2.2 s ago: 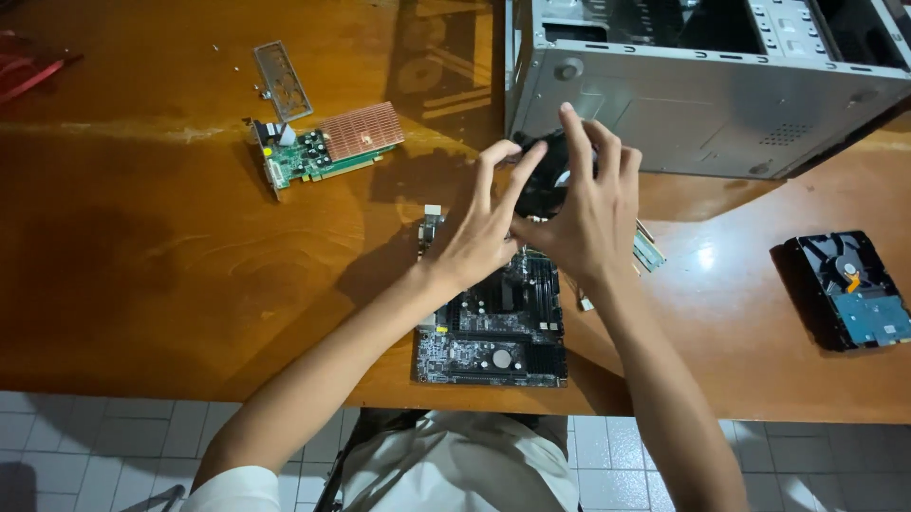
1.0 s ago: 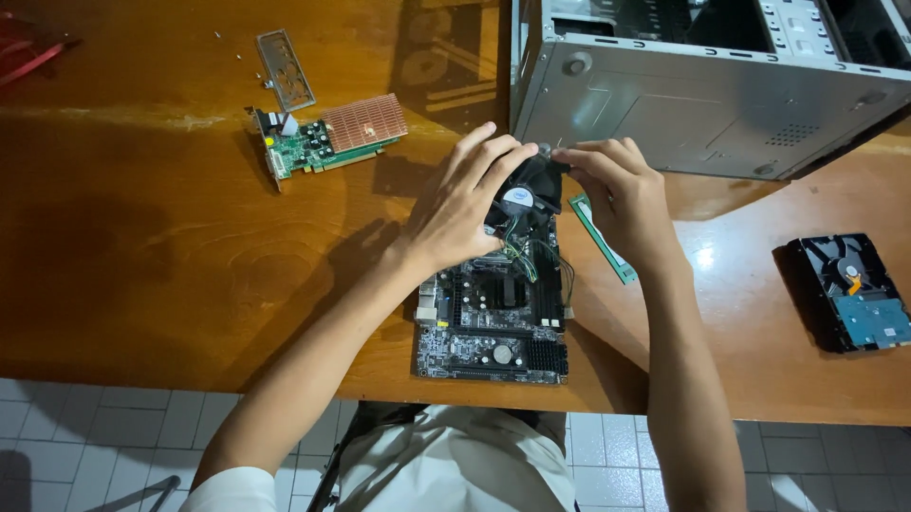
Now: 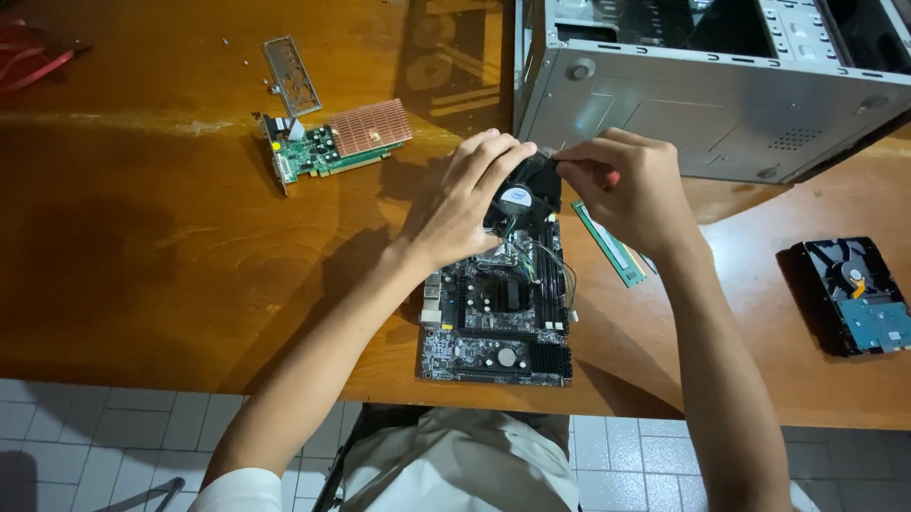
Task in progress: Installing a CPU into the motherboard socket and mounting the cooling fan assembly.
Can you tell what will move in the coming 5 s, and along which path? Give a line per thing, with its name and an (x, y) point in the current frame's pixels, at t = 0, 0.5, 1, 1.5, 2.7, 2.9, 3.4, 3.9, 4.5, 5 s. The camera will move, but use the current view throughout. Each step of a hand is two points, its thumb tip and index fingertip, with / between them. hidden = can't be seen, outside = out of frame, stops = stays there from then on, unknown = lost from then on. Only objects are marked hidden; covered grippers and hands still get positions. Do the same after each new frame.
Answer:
black CPU cooling fan: (518, 193) (515, 188) (512, 188) (515, 141) (552, 156) (559, 156) (549, 165) (549, 162) (552, 159) (546, 163)
left hand: (499, 226)/(531, 148) (497, 219)/(525, 141) (495, 223)/(523, 142) (522, 184)/(511, 83) (546, 241)/(551, 90) (491, 121)/(489, 68) (513, 132)/(510, 118) (496, 108)/(519, 121) (506, 127)/(528, 105) (489, 124)/(524, 109)
right hand: (565, 171)/(561, 159) (563, 155)/(561, 150) (559, 153)/(557, 149) (547, 200)/(555, 187) (561, 163)/(554, 147) (571, 159)/(577, 167) (563, 172)/(554, 154) (554, 171)/(553, 141) (564, 169)/(564, 142) (563, 175)/(567, 140)

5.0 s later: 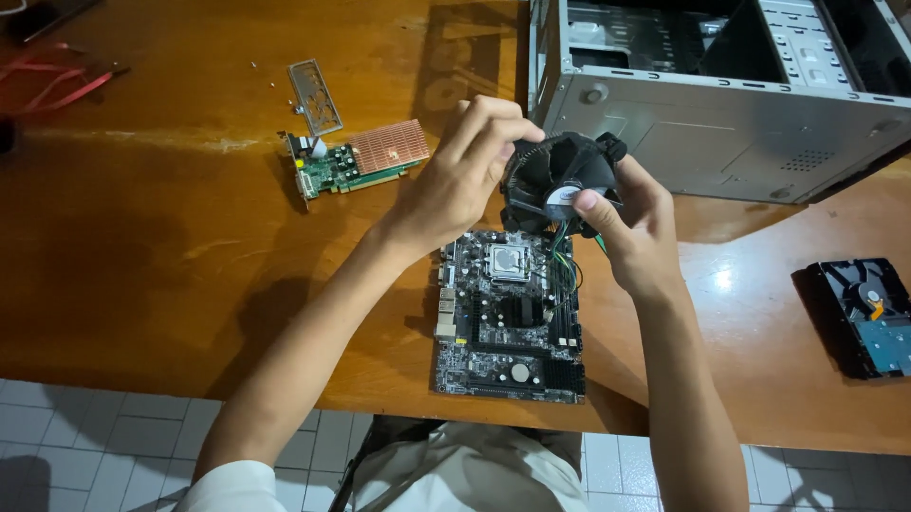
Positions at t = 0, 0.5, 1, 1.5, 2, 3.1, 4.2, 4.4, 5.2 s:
black CPU cooling fan: (561, 183) (565, 180) (573, 171) (575, 167) (578, 165) (571, 164) (570, 166) (574, 165) (565, 174)
left hand: (507, 146)/(541, 132) (502, 141)/(526, 120) (519, 217)/(510, 202) (517, 209)/(516, 196) (507, 194)/(528, 192) (530, 212)/(511, 166) (516, 195)/(514, 184) (522, 197)/(527, 188) (515, 210)/(526, 196)
right hand: (577, 194)/(581, 161) (582, 190)/(571, 167) (583, 176)/(581, 147) (591, 169)/(586, 159) (597, 165)/(586, 158) (582, 163)/(580, 158) (583, 169)/(579, 166) (585, 161)/(577, 168) (572, 169)/(580, 170)

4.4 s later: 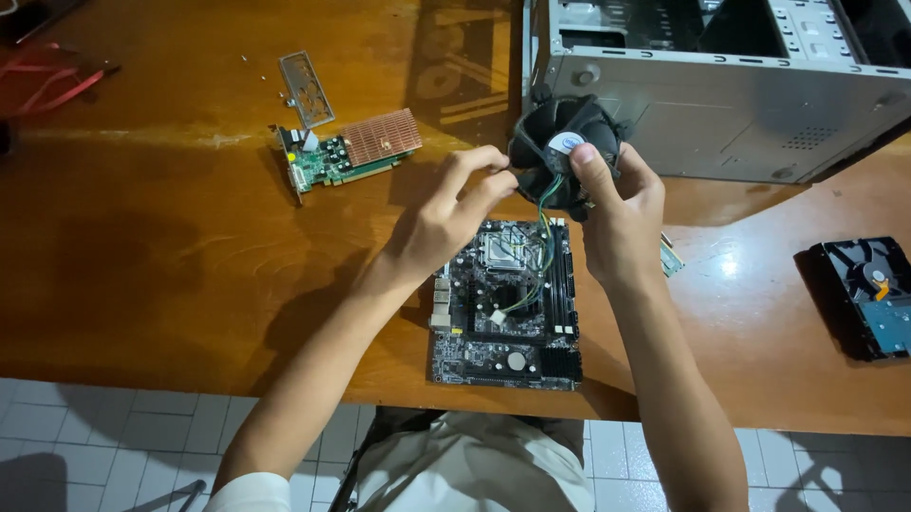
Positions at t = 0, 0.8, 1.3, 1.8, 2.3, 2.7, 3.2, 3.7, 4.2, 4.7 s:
black CPU cooling fan: (564, 149) (555, 160) (529, 171) (533, 170) (536, 166) (540, 163) (541, 164) (512, 195) (530, 204) (522, 203)
left hand: (511, 185)/(516, 175) (506, 198)/(516, 183) (484, 208)/(490, 203) (483, 207)/(498, 204) (487, 207)/(488, 196) (495, 195)/(482, 184) (499, 181)/(488, 145) (499, 194)/(490, 181) (482, 225)/(510, 190) (605, 327)/(616, 317)
right hand: (574, 144)/(567, 152) (562, 154)/(571, 155) (529, 172)/(546, 175) (536, 167)/(544, 164) (551, 169)/(549, 161) (554, 156)/(541, 157) (551, 159)/(539, 156) (529, 205)/(577, 148) (520, 266)/(508, 157) (518, 257)/(501, 165)

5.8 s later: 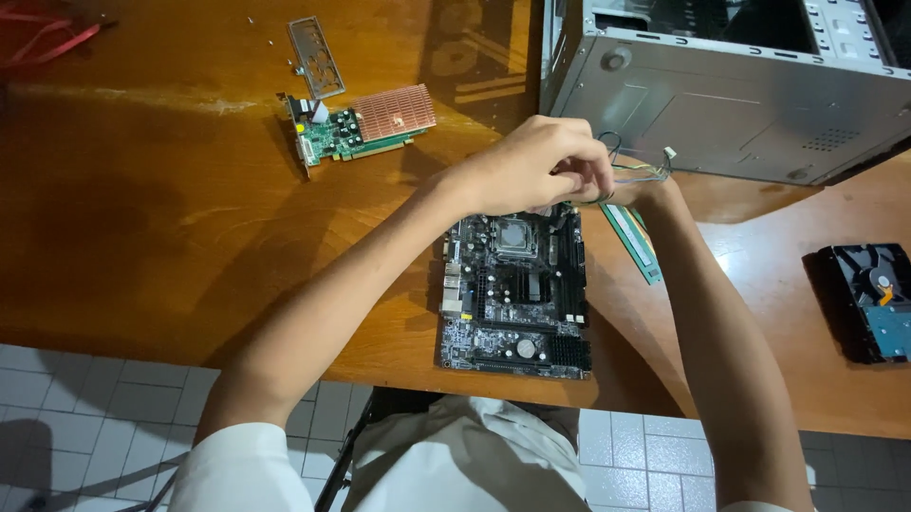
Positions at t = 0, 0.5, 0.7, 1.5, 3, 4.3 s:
black CPU cooling fan: (548, 192) (552, 191) (521, 199) (555, 178) (536, 216) (530, 223)
black motherboard: (514, 292) (514, 292) (514, 292) (525, 285) stops
left hand: (583, 182)/(599, 190) (524, 207)/(536, 227) (435, 213)/(446, 198) (481, 203)/(455, 209) (501, 191)/(477, 214) (516, 237)/(485, 224)
right hand: (521, 215)/(513, 185) (516, 208)/(512, 193) (506, 221)/(504, 175) (571, 202)/(526, 166) (545, 263)/(520, 176) (582, 222)/(593, 189)

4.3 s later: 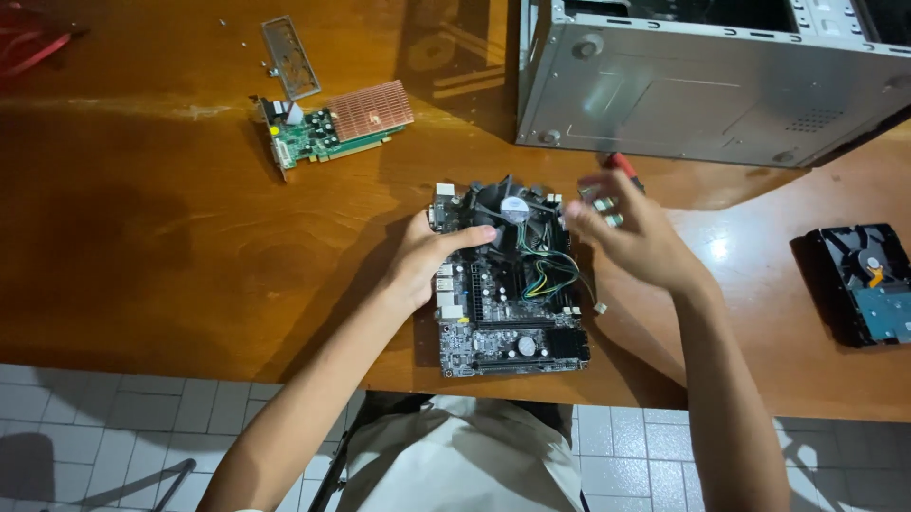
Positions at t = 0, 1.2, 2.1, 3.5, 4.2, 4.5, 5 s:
left hand: (494, 233)/(465, 220) (493, 228)/(463, 213) (479, 231)/(452, 215) (464, 253)/(448, 232) (482, 249)/(476, 239) (484, 247)/(473, 239) (471, 235)/(450, 226)
right hand: (561, 215)/(572, 180) (591, 220)/(610, 209) (578, 185)/(582, 167) (544, 190)/(537, 190) (541, 184)/(535, 187) (538, 183)/(533, 187) (553, 216)/(559, 193)

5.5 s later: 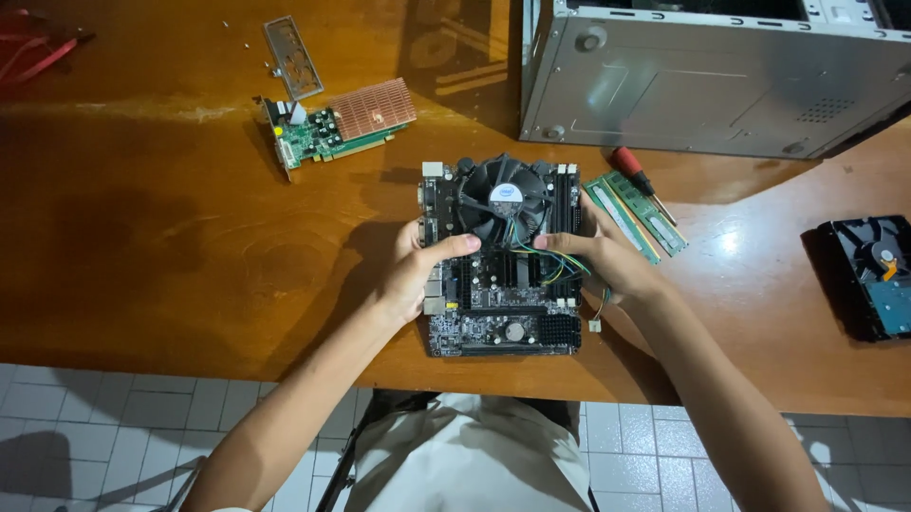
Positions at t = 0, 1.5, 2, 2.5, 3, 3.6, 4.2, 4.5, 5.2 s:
left hand: (474, 243)/(455, 229) (472, 251)/(455, 234) (460, 252)/(444, 235) (484, 164)/(480, 164) (484, 166)/(480, 159) (460, 220)/(442, 188) (450, 210)/(438, 196) (451, 209)/(438, 197) (460, 210)/(446, 195)
right hand: (533, 244)/(539, 187) (539, 243)/(546, 188) (549, 243)/(584, 193) (549, 251)/(575, 187) (553, 259)/(575, 181) (546, 243)/(558, 205) (536, 247)/(554, 228) (535, 252)/(537, 231) (556, 226)/(610, 177)

